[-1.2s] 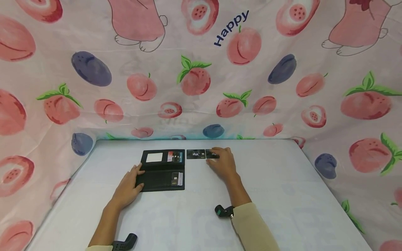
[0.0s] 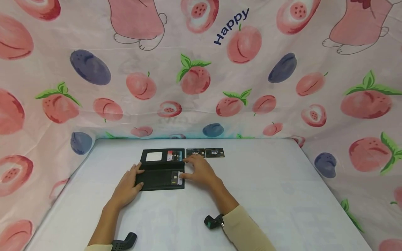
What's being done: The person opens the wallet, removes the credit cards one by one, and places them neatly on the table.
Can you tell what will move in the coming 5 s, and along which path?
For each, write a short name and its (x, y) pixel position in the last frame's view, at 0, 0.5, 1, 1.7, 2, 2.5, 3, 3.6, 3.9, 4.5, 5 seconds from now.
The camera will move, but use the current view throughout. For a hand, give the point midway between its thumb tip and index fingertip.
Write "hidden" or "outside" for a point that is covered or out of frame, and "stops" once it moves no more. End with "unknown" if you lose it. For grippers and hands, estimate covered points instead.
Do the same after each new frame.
black VIP card: (175, 178) (175, 178) (175, 178) (176, 178) (177, 178) (178, 177) (178, 177) (180, 177) (182, 176) (198, 167) (211, 161)
right hand: (183, 168) (177, 173) (175, 177) (177, 177) (179, 177) (182, 176) (181, 176) (184, 176) (188, 176) (204, 165) (216, 159)

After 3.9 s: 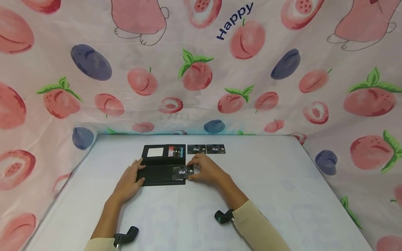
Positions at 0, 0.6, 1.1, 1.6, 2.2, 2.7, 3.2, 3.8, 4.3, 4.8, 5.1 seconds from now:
black VIP card: (183, 172) (199, 163) (212, 158) (221, 153) (230, 149) (234, 148) stops
right hand: (189, 172) (205, 161) (217, 156) (226, 153) (236, 148) (239, 148) (238, 148) (235, 146) (208, 154) (183, 169) (180, 169)

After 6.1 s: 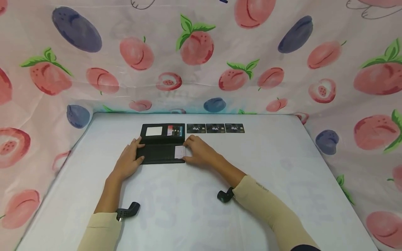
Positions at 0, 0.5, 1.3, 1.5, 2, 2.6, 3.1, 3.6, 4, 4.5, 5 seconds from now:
pale pink patterned card: (180, 152) (182, 152) (192, 149) (198, 145) (216, 136) (233, 128) (243, 126) (250, 126) stops
right hand: (183, 152) (183, 153) (197, 148) (202, 145) (221, 135) (238, 128) (247, 126) (254, 126) (258, 128) (257, 128) (247, 125)

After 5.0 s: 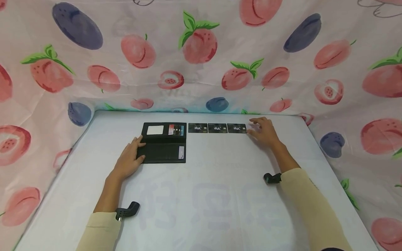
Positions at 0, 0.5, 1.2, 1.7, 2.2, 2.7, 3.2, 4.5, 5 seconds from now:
pale lavender card: (182, 152) (182, 152) (182, 152) (182, 152) (182, 152) (182, 152) (182, 151) (189, 151) (193, 148)
right hand: (250, 126) (231, 129) (209, 139) (196, 145) (187, 148) (182, 151) (182, 153) (193, 151) (201, 147)

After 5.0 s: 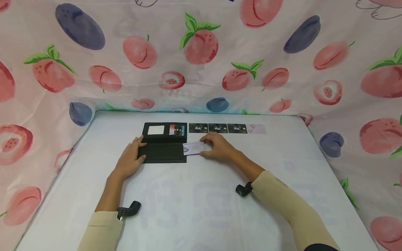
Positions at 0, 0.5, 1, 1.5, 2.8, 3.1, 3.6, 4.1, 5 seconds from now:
pale lavender card: (193, 148) (199, 141) (198, 140) (198, 140) (191, 138) (191, 138) hidden hidden hidden
right hand: (201, 147) (205, 141) (205, 141) (204, 140) (192, 135) (187, 133) (178, 129) (173, 128) (173, 128)

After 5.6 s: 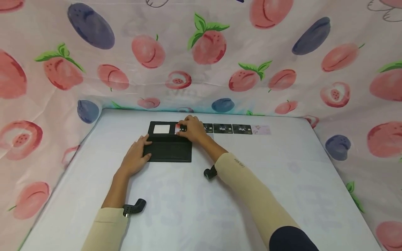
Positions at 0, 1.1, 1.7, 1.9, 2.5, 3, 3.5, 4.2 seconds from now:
red and white card: (178, 128) (178, 129) (180, 129) (180, 129) (181, 129) (182, 129) (186, 130) (196, 134)
right hand: (178, 128) (178, 128) (182, 129) (181, 129) (183, 129) (184, 129) (192, 130) (202, 133)

